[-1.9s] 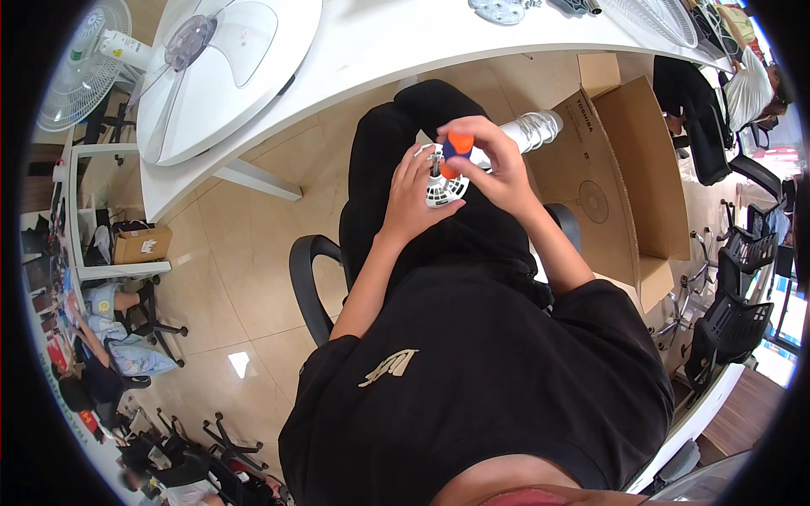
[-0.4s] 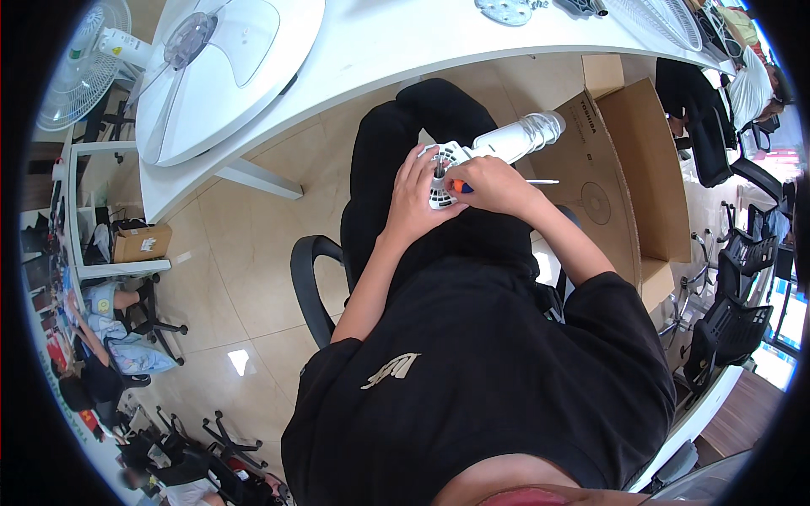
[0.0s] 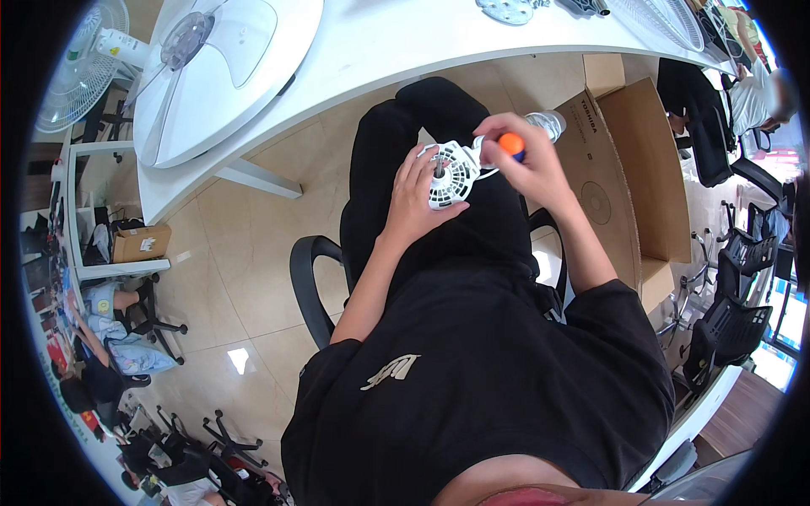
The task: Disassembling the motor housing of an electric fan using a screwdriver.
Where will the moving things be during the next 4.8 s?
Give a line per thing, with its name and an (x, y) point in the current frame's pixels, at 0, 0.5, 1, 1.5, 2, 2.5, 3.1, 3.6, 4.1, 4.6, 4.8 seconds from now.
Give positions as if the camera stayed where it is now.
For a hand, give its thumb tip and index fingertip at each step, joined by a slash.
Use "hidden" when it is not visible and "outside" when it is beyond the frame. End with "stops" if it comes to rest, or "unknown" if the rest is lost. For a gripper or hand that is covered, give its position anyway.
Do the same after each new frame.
orange and blue screwdriver: (511, 149) (482, 157) (477, 156) (466, 152) (454, 158) (456, 149) (449, 153) (442, 159) (448, 147) (450, 154) (456, 156)
left hand: (462, 206)/(439, 163) (463, 206)/(440, 162) (463, 205)/(440, 161) (464, 205)/(441, 157) (464, 206)/(441, 157) (450, 191)/(431, 172) (447, 195)/(442, 180) (450, 190)/(447, 172) (449, 190)/(444, 175) (449, 195)/(441, 186) (448, 197)/(443, 184)
right hand: (487, 148)/(481, 135) (473, 134)/(479, 137) (464, 137)/(473, 137) (451, 138)/(461, 125) (453, 159)/(446, 131) (458, 148)/(447, 124) (445, 159)/(443, 130) (435, 175)/(436, 140) (447, 161)/(443, 131) (441, 173)/(441, 131) (452, 160)/(450, 129)

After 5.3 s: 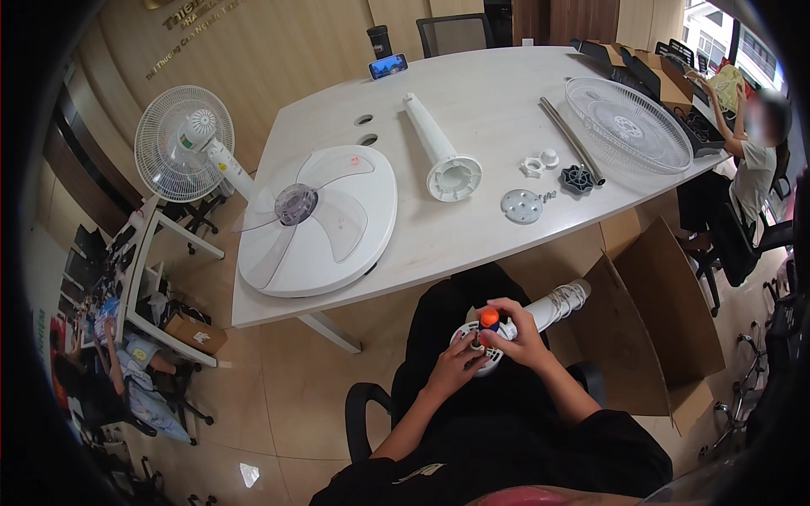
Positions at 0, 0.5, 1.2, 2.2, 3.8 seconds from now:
orange and blue screwdriver: (489, 323) (487, 320) (500, 318) (507, 315) (487, 340)
left hand: (487, 360)/(483, 351) (486, 360)/(482, 351) (485, 357)/(481, 351) (478, 358)/(472, 354) (463, 360)/(464, 353)
right hand: (486, 334)/(483, 311) (478, 337)/(480, 295) (491, 331)/(497, 290) (497, 328)/(499, 290) (480, 360)/(479, 327)

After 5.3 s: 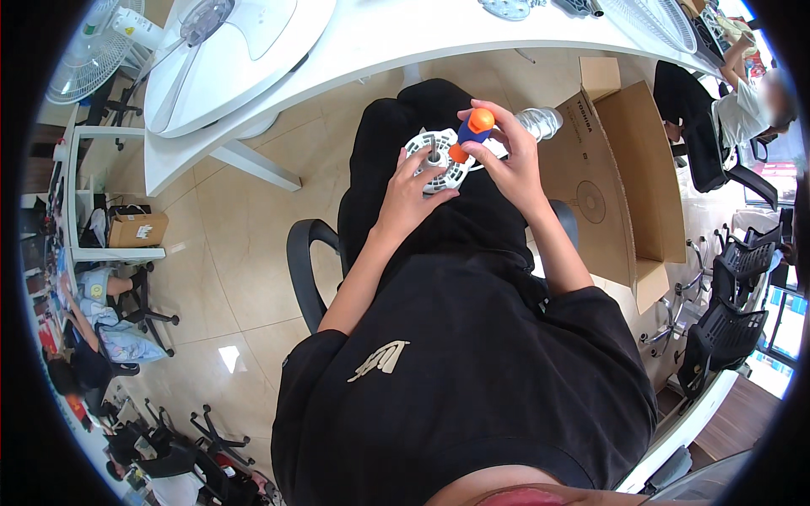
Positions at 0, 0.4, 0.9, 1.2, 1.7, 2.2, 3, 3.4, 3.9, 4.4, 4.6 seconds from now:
orange and blue screwdriver: (472, 135) (472, 134) (474, 128) (464, 129) (470, 123) (471, 124) (469, 129) (467, 126) (459, 119) (469, 119) (466, 120)
right hand: (463, 146)/(472, 103) (453, 146)/(477, 109) (456, 136)/(483, 102) (453, 150)/(466, 102) (478, 131)/(470, 90) (476, 132)/(471, 94) (473, 130)/(469, 97) (458, 135)/(463, 103) (457, 123)/(460, 86) (469, 120)/(473, 84) (466, 123)/(469, 87)

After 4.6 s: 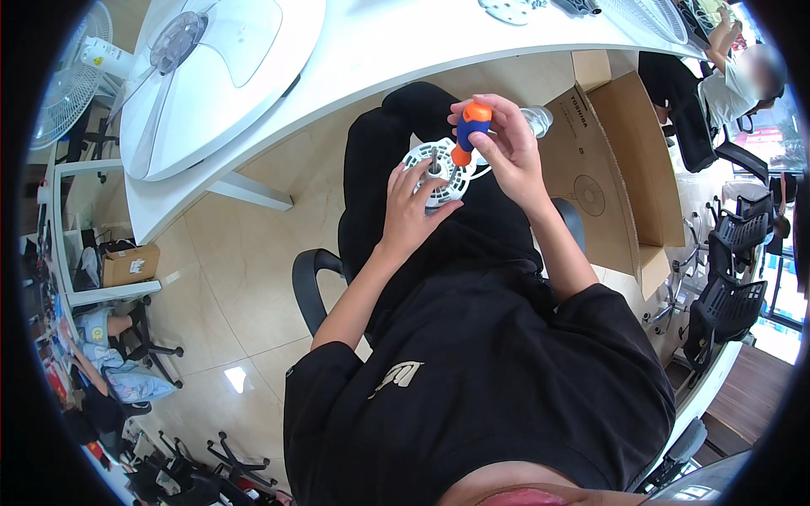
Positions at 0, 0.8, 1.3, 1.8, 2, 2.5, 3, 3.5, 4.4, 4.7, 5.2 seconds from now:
orange and blue screwdriver: (471, 133) (470, 137) (469, 140) (466, 140) (459, 144) (466, 137) (469, 129) (469, 133) (479, 133) stops

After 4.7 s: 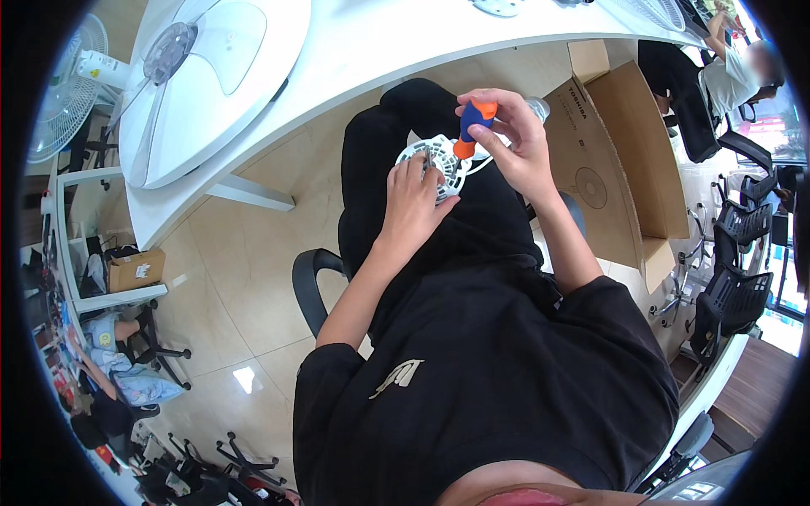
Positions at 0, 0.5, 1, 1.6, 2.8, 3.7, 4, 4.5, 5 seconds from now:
orange and blue screwdriver: (473, 128) (471, 133) (467, 136) (464, 140) (464, 149) (444, 147) (470, 142) (519, 158) (547, 177)
white fan motor housing with neck: (433, 170) (433, 168) (433, 169) (433, 169) (432, 172) (419, 175) (440, 168) (477, 180) (494, 189)
left hand: (452, 199)/(438, 179) (448, 197)/(434, 173) (450, 198)/(435, 176) (453, 201)/(436, 181) (455, 203)/(436, 184) (429, 196)/(416, 173) (447, 193)/(433, 174) (483, 203)/(476, 184) (496, 199)/(494, 190)
right hand: (471, 129)/(472, 98) (469, 137)/(471, 105) (464, 142)/(466, 106) (457, 150)/(462, 117) (453, 159)/(458, 126) (422, 165)/(428, 131) (453, 158)/(458, 127) (505, 167)/(511, 137) (528, 191)/(547, 160)

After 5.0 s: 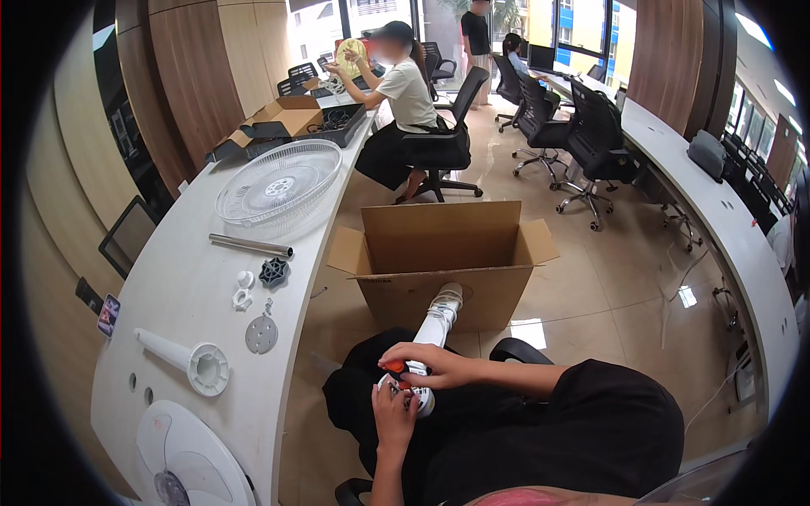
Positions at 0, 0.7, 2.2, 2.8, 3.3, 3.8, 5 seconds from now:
orange and blue screwdriver: (397, 371) (393, 376) (426, 370) (425, 373) (426, 373) (423, 372) (431, 368)
left hand: (416, 396)/(409, 394) (418, 397)/(408, 393) (408, 395)/(400, 394) (271, 308)/(269, 310) (278, 309)/(277, 297) outside/(334, 472) (425, 412)/(367, 395)
right hand: (402, 388)/(384, 366) (398, 387)/(379, 366) (423, 389)/(405, 370) (422, 394)/(405, 375) (423, 394)/(407, 376) (418, 394)/(403, 376) (432, 385)/(405, 360)

